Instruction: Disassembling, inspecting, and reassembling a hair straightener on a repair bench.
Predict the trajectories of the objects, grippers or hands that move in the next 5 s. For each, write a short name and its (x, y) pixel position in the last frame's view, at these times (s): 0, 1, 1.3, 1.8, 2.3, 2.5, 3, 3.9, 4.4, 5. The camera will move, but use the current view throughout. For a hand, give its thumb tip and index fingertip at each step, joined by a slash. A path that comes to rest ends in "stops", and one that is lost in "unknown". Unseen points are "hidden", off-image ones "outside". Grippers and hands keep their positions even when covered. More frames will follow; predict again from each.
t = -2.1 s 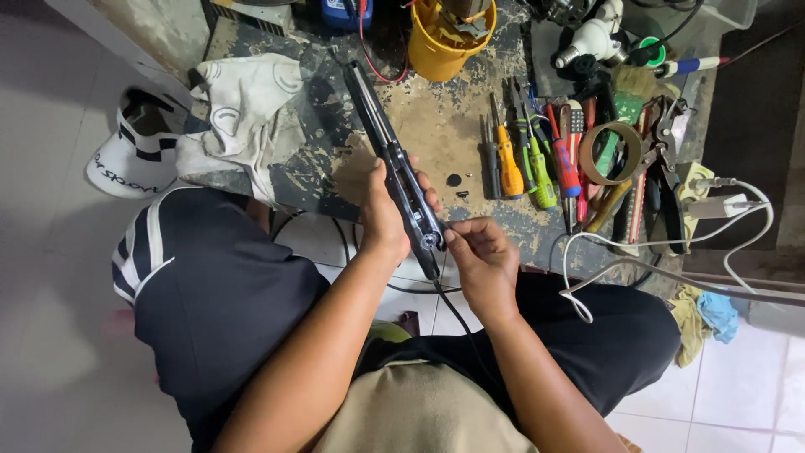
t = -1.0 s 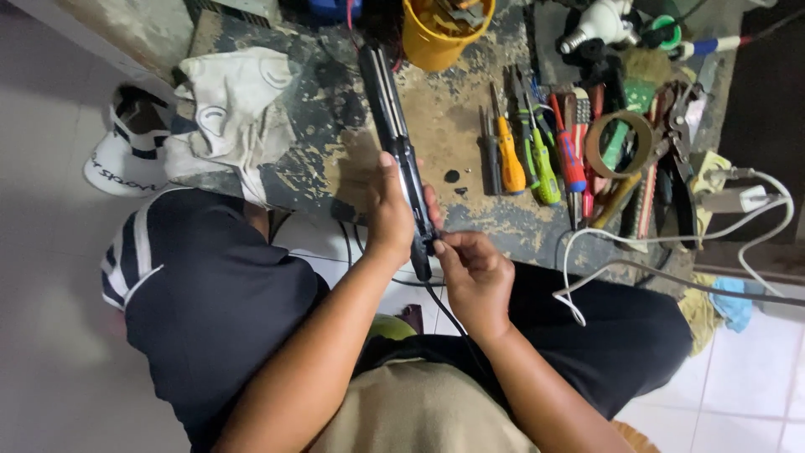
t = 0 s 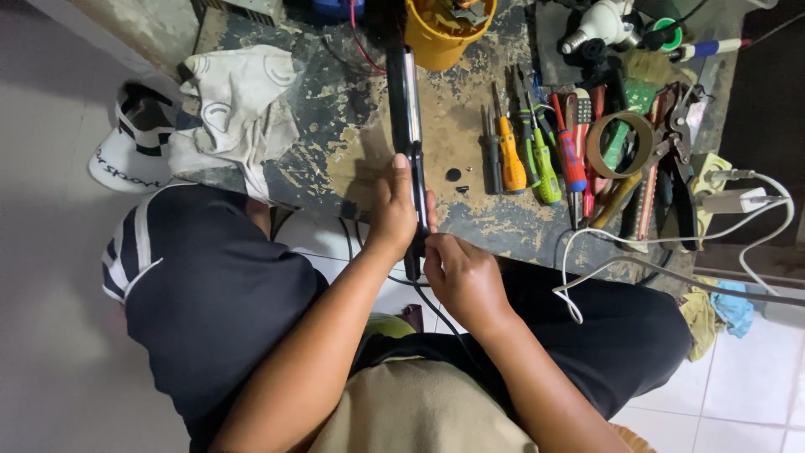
left hand: (395, 152)/(425, 180) (390, 160)/(430, 165) (382, 160)/(440, 201) (380, 159)/(434, 203) (386, 166)/(437, 216) (390, 167)/(435, 215) (391, 166)/(432, 204) (381, 166)/(431, 212) (387, 170)/(440, 216) (363, 160)/(427, 170)
right hand: (433, 246)/(429, 244) (436, 234)/(433, 240) (435, 245)/(431, 247) (443, 243)/(447, 241) (437, 241)/(439, 240) (437, 237)/(435, 238) (431, 240)/(427, 242) (445, 242)/(447, 233) (431, 243)/(444, 231) (423, 241)/(443, 223)

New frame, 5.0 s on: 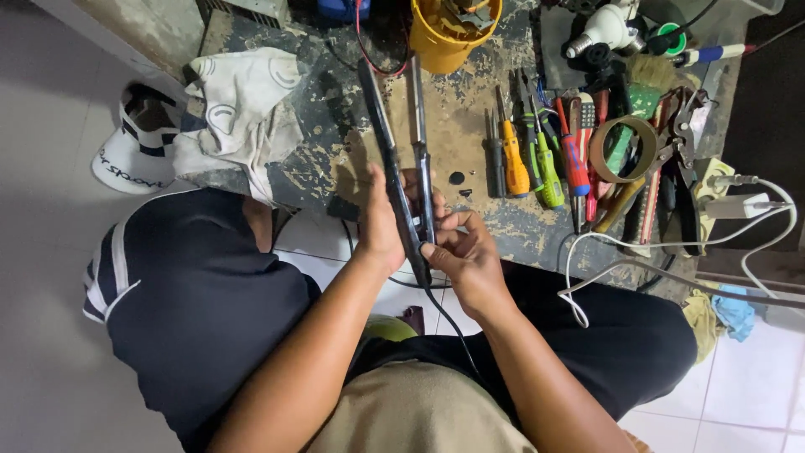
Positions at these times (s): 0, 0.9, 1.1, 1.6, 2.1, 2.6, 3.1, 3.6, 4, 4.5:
black hair straightener: (409, 174) (403, 171) (401, 171) (393, 168) (401, 167) (407, 166) (413, 171) (403, 169) (404, 171) (417, 176)
left hand: (365, 162)/(429, 173) (376, 156)/(418, 184) (371, 157)/(416, 182) (361, 159)/(409, 181) (374, 156)/(414, 184) (375, 154)/(426, 185) (388, 155)/(428, 199) (371, 156)/(429, 199) (376, 161)/(423, 190) (390, 157)/(433, 195)
right hand: (424, 245)/(445, 227) (416, 257)/(420, 237) (414, 259)/(422, 235) (422, 253)/(434, 231) (419, 252)/(420, 249) (425, 252)/(425, 250) (423, 256)/(426, 258) (426, 262)/(428, 256) (427, 257)/(421, 257) (421, 256)/(417, 260)

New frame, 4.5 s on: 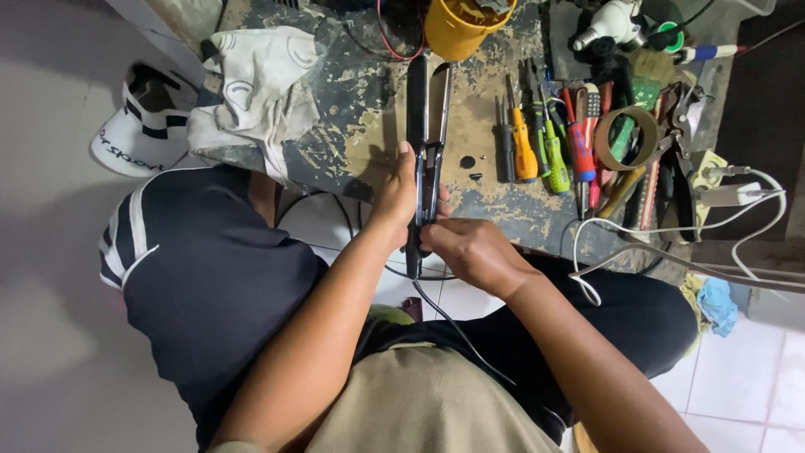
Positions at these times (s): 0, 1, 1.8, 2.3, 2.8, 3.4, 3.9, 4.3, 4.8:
black hair straightener: (425, 161) (416, 154) (424, 156) (416, 156) (411, 152) (418, 151) (435, 150) (432, 143) (444, 140)
left hand: (399, 143)/(439, 182) (389, 146)/(435, 167) (393, 139)/(436, 172) (382, 142)/(432, 163) (387, 138)/(429, 158) (393, 144)/(417, 147) (443, 191)/(412, 161) (447, 192)/(413, 159) (467, 216)/(429, 167)
right hand: (429, 239)/(425, 242) (431, 231)/(439, 221) (432, 232)/(430, 235) (428, 230)/(440, 228) (423, 235)/(441, 227) (430, 224)/(452, 212) (448, 224)/(473, 192) (451, 222)/(450, 205) (474, 234)/(462, 210)

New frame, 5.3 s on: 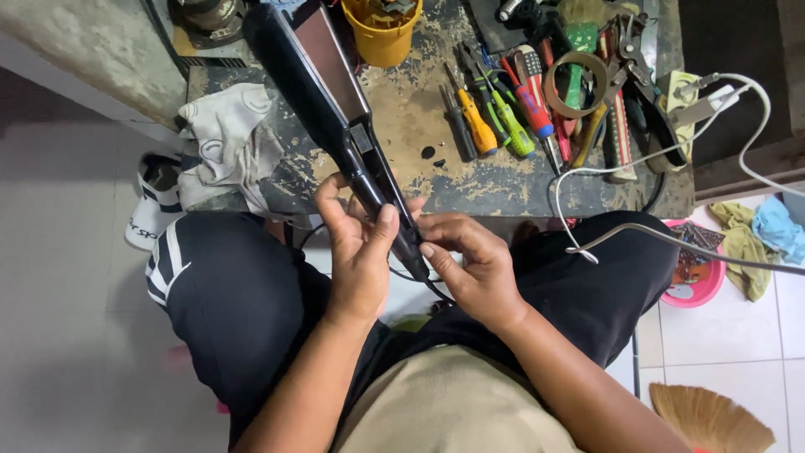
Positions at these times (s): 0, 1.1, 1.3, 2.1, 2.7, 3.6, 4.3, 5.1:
black hair straightener: (357, 145) (376, 171) (365, 179) (349, 183) (354, 180) (365, 179) (400, 180) (387, 169)
left hand: (392, 208)/(348, 175) (366, 242)/(377, 190) (356, 236)/(369, 184) (326, 228)/(398, 208) (330, 221)/(400, 216) (332, 216)/(409, 208) (361, 209)/(433, 224) (360, 208)/(421, 222)
right hand: (420, 248)/(424, 239) (425, 267)/(423, 274) (421, 268)/(424, 264) (404, 268)/(414, 262) (396, 292)/(408, 271) (406, 284)/(415, 293) (413, 288)/(427, 309) (394, 291)/(401, 266)

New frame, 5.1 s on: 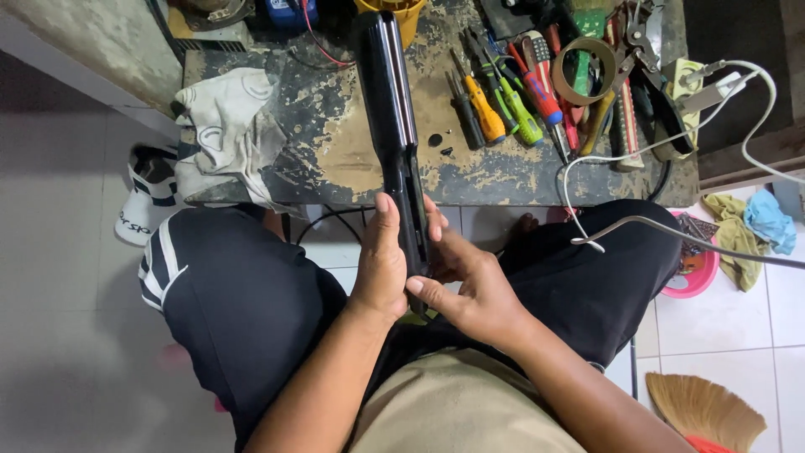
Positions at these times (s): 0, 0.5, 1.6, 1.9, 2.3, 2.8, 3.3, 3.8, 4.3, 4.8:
black hair straightener: (398, 154) (371, 176) (399, 194) (415, 195) (413, 207) (405, 210) (411, 216) (394, 207) (361, 182) (335, 171)
left hand: (372, 195)/(433, 208) (333, 177)/(398, 182) (353, 187)/(405, 154) (400, 202)/(420, 176) (372, 201)/(418, 172) (436, 226)/(405, 190) (408, 204)/(396, 188) (362, 200)/(382, 168) (338, 192)/(382, 178) (302, 172)/(345, 157)
right hand: (406, 279)/(413, 254) (414, 291)/(422, 238) (418, 254)/(433, 220) (408, 241)/(438, 223) (421, 237)/(444, 231) (433, 242)/(444, 234) (430, 246)/(442, 228) (424, 270)/(426, 267) (391, 256)/(400, 206) (442, 145)/(434, 140)

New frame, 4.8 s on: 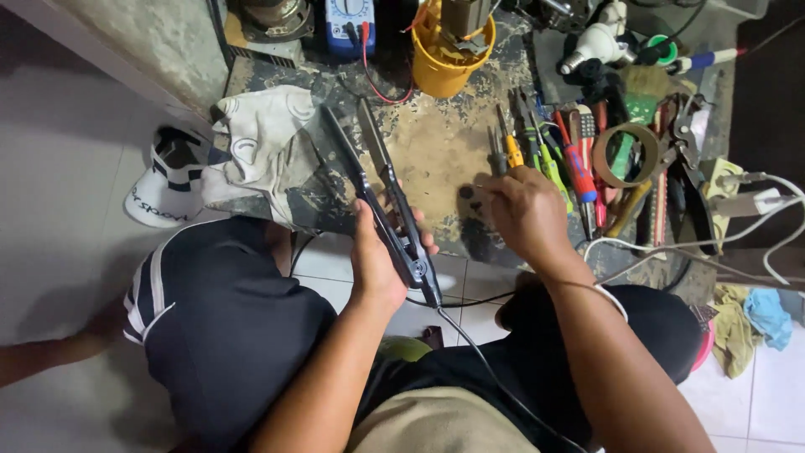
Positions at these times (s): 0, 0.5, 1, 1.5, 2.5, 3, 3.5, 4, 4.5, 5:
black hair straightener: (384, 201) (388, 194) (387, 192) (387, 193) (392, 191) (394, 189) (397, 190) (399, 183) stops
red and blue screwdriver: (576, 169) (576, 169) (576, 169) (576, 169) (576, 169) (576, 169) (576, 169) (570, 155) (568, 178) (500, 263)
small screw: hidden hidden (477, 189) (460, 210) (422, 258) hidden hidden hidden hidden hidden
left hand: (352, 197)/(395, 189) (364, 193)/(400, 180) (361, 193)/(394, 174) (362, 195)/(396, 179) (368, 189)/(424, 201) (381, 185)/(416, 192) (381, 193)/(420, 193) (377, 186)/(410, 174) (378, 189)/(416, 183) (378, 189)/(413, 175)
right hand: (491, 196)/(484, 190) (462, 204)/(468, 189) (483, 196)/(480, 187) (426, 253)/(429, 252) (426, 259)/(425, 255) (420, 259)/(420, 257) (420, 252)/(429, 255) (580, 183)/(586, 178) (576, 196)/(577, 177) (500, 275)/(487, 266)

